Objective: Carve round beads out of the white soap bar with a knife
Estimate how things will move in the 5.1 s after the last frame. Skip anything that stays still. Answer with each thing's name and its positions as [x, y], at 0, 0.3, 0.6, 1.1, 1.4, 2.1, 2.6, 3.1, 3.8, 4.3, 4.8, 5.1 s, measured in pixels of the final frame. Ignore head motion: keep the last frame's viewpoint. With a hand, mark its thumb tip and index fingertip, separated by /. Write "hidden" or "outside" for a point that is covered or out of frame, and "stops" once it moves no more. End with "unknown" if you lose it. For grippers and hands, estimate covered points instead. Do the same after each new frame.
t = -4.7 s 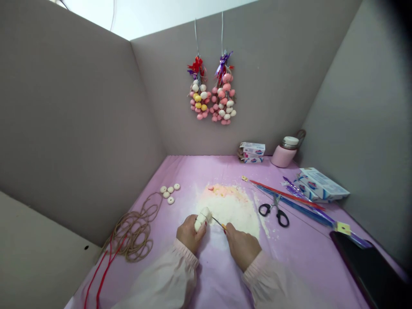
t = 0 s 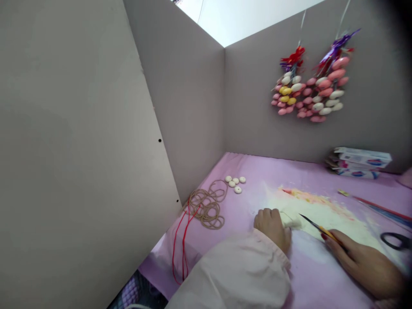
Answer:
white soap bar: [288, 221] [288, 218] [284, 216] [278, 209] [275, 207] [274, 207] [273, 209] stops
small yellow-handled carving knife: [322, 230] [324, 231] [322, 229] [315, 225] [293, 217] [291, 219] [292, 223] [294, 220] [289, 218] [290, 219] [294, 224] [295, 221]
left hand: [290, 230]/[280, 219] [286, 227]/[279, 214] [280, 225]/[278, 212] [277, 212]/[271, 213] [276, 214]/[273, 211] [276, 212]/[272, 210] [276, 213]/[270, 210] [277, 214]/[272, 210] stops
right hand: [324, 241]/[323, 239] [325, 240]/[326, 242] [328, 239]/[329, 244] [323, 232]/[320, 237] [303, 225]/[296, 225] [297, 224]/[297, 228] [308, 235]/[301, 233] [303, 226]/[303, 230] [303, 229]/[297, 227] [304, 231]/[297, 228] [308, 235]/[304, 234] [302, 227]/[304, 231]

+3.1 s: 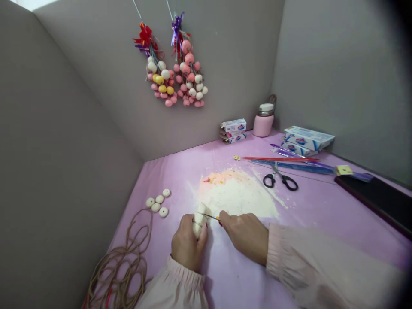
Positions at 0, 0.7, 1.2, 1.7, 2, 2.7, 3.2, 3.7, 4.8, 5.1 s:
right hand: [226, 222]/[227, 225] [227, 224]/[223, 225] [228, 225]/[223, 226] [232, 227]/[229, 228] [225, 224]/[228, 225] [233, 228]/[228, 228] [229, 226]/[230, 227] stops

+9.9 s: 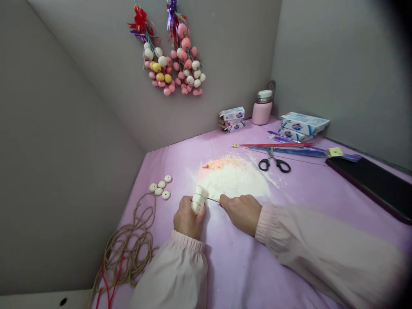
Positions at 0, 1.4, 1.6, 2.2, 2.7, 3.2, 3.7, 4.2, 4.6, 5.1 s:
right hand: [224, 204]/[226, 205] [219, 202]/[220, 204] [223, 204]/[221, 204] [227, 205]/[224, 207] [227, 204]/[227, 206] [224, 202]/[229, 204] [223, 203]/[228, 204] [225, 206]/[227, 207] [235, 210]/[230, 211] [226, 204]/[228, 206]

